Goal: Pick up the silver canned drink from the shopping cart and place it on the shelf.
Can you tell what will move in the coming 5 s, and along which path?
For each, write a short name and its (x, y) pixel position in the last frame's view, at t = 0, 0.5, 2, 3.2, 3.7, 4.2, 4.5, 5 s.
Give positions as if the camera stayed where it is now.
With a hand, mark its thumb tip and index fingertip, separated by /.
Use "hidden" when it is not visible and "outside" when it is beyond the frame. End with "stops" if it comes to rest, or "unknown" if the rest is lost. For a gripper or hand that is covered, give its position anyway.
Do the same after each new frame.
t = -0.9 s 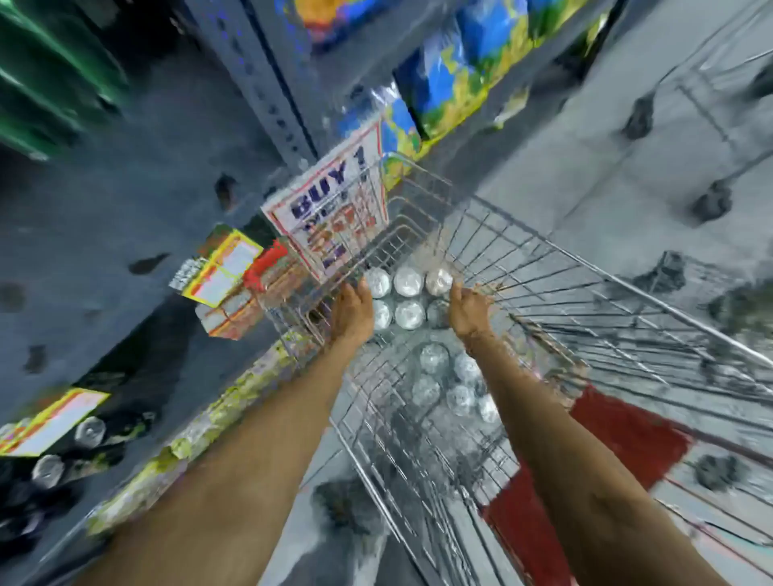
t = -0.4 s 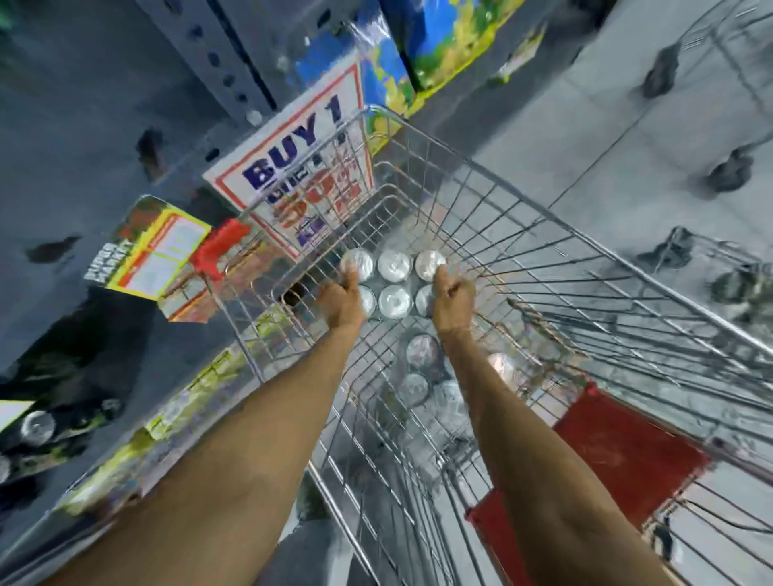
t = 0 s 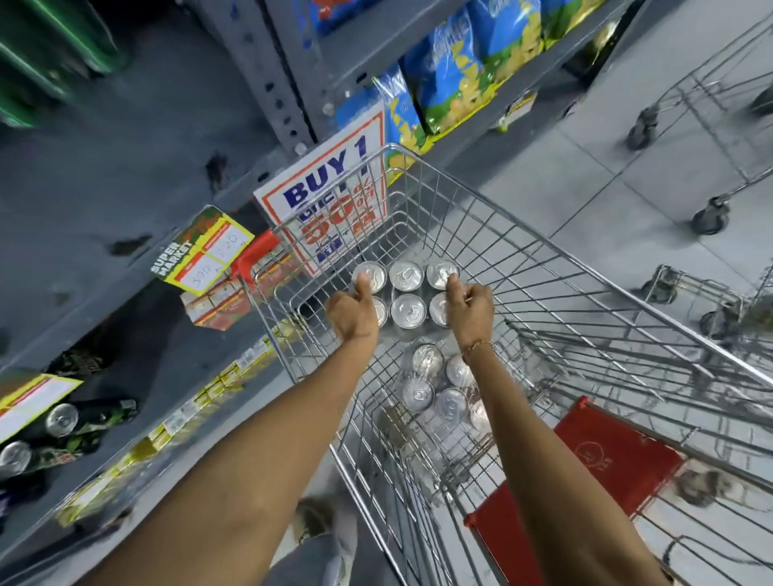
six-pack of green cans: (407, 298) (344, 229) (4, 130) hidden outside stops
six-pack of silver Diet Coke cans: (447, 393) (447, 393) (447, 393) (456, 387) (427, 342) outside outside outside
left hand: (363, 274)/(367, 303) (223, 182)/(257, 229) outside (416, 361)/(404, 369) (369, 296)/(358, 331) outside outside outside
right hand: (450, 272)/(454, 298) (416, 148)/(435, 221) (40, 6)/(86, 21) (501, 379)/(487, 400) (497, 305)/(502, 354) (122, 111)/(193, 214) outside outside

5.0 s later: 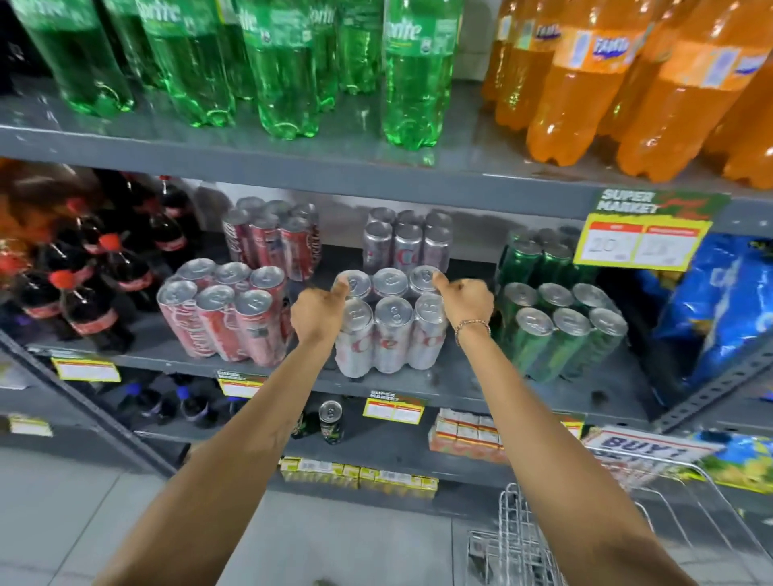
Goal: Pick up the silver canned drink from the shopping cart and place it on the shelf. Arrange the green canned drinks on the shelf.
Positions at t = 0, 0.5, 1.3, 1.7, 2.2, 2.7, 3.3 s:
six-pack of green cans: (557, 329) (557, 329) (557, 329) (557, 329) (557, 329) (556, 330) (571, 347)
left hand: (344, 274)/(341, 312) (314, 284)/(329, 299) (339, 323)/(362, 323) (334, 321)/(361, 325) (493, 356)/(507, 355) (510, 319)/(521, 325) (518, 335)/(532, 339)
right hand: (437, 272)/(443, 304) (457, 270)/(447, 294) (457, 328)/(429, 331) (462, 331)/(433, 333) (642, 359)/(621, 360) (641, 317)/(594, 325) (653, 342)/(609, 343)

